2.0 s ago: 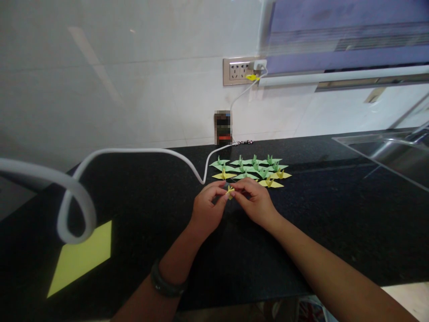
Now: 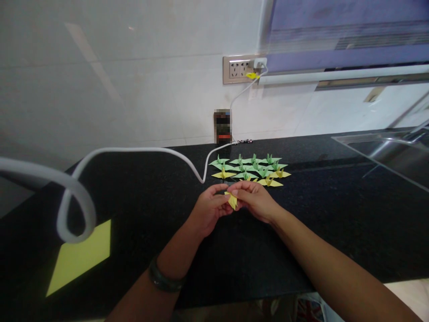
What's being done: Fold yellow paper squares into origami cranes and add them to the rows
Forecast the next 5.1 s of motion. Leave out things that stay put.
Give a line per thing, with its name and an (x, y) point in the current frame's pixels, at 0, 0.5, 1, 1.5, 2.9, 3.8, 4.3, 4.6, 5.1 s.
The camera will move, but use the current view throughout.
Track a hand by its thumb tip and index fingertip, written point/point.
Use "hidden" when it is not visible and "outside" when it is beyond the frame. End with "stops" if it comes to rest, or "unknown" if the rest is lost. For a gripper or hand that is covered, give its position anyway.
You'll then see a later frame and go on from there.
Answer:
yellow origami crane: (232, 200) (229, 196) (230, 192) (231, 195) (230, 200) (230, 187) stops
left hand: (229, 195)/(230, 189) (224, 195)/(229, 190) (225, 192)/(228, 191) (229, 195)/(227, 191) (231, 195)/(223, 186) (232, 196)/(232, 193) (229, 197)/(229, 197) stops

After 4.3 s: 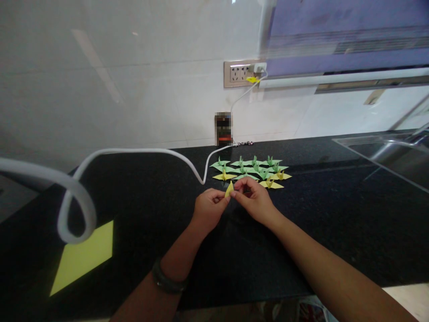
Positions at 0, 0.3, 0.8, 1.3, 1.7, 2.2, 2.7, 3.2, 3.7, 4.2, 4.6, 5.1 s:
right hand: (234, 193)/(234, 188) (235, 193)/(236, 193) (233, 199)/(236, 197) (234, 196)/(230, 194) (236, 201)/(224, 198) (235, 194)/(234, 190) (237, 198)/(235, 196) (238, 197)/(232, 197) (236, 194)/(231, 192) (234, 198)/(231, 195) stops

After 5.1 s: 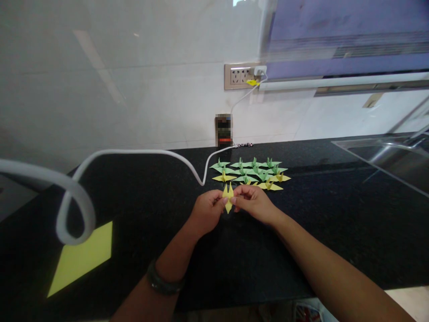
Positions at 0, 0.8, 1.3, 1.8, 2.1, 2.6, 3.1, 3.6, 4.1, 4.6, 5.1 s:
yellow origami crane: (228, 198) (228, 208) (228, 211) (225, 206) (225, 207) (224, 208) (225, 205) (226, 197) (231, 202) (231, 190) (232, 191)
left hand: (228, 199)/(230, 204) (232, 198)/(238, 204) (233, 201)/(237, 206) (230, 195)/(233, 200) (231, 195)/(232, 201) (229, 195)/(229, 201) (228, 193)/(222, 192) (228, 196)/(227, 202) (230, 201)/(232, 212) (225, 193)/(231, 200) (225, 193)/(231, 204)
right hand: (232, 200)/(232, 200) (233, 197)/(232, 195) (235, 202)/(236, 199) (236, 201)/(233, 202) (236, 202)/(232, 203) (235, 204)/(232, 205) (234, 197)/(234, 202) (236, 191)/(229, 188) (235, 201)/(234, 210) (238, 191)/(239, 200) (239, 192)/(244, 200)

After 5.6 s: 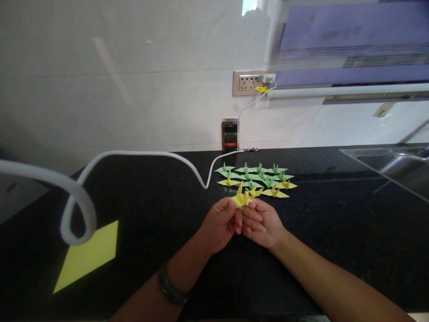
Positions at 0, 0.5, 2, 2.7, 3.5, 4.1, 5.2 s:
left hand: (234, 201)/(238, 213) (234, 201)/(240, 213) (237, 205)/(241, 214) (237, 202)/(240, 215) (234, 200)/(237, 210) (224, 194)/(224, 201) (225, 193)/(223, 192)
right hand: (247, 199)/(253, 208) (248, 198)/(252, 212) (244, 202)/(256, 222) (243, 199)/(253, 221) (246, 199)/(255, 214) (248, 194)/(254, 207) (249, 190)/(250, 204)

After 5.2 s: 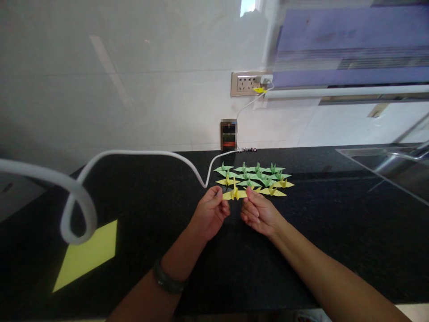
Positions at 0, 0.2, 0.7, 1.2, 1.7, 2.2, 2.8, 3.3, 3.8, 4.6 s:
yellow origami crane: (235, 193) (234, 193) (237, 193) (229, 190) (231, 208) (241, 190) (230, 186) (227, 192) stops
stack of yellow paper squares: (87, 254) (87, 254) (87, 254) (87, 254) (87, 254) (87, 254) (87, 254) (87, 254) (87, 254) (95, 290)
left hand: (224, 191)/(222, 190) (223, 191)/(222, 190) (226, 193)/(224, 191) (218, 189)/(217, 188) (222, 199)/(224, 193) (215, 191)/(218, 191) (207, 187)/(208, 186) (204, 185)/(204, 186) (206, 186)/(207, 187) outside/(104, 282)
right hand: (247, 188)/(248, 202) (247, 187)/(247, 201) (250, 185)/(249, 199) (251, 185)/(250, 198) (242, 203)/(236, 191) (255, 187)/(255, 190) (232, 182)/(236, 186) (229, 183)/(237, 185) (223, 209)/(232, 216) (226, 209)/(238, 218)

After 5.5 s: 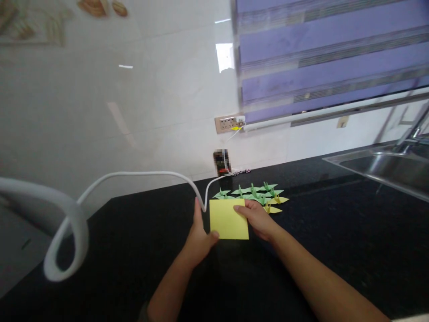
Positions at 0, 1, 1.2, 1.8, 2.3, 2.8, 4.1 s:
stack of yellow paper squares: (229, 219) (217, 226) (219, 229) (215, 234) (208, 246) (144, 249) (147, 244)
single yellow paper square: hidden hidden hidden (220, 236) (216, 249) (222, 249) (222, 221)
right hand: (235, 208)/(231, 210) (228, 224)/(229, 211) (228, 216)/(235, 215) (229, 219)/(227, 225) (224, 228)/(223, 231) (226, 229)/(229, 233) (231, 215)/(234, 220)

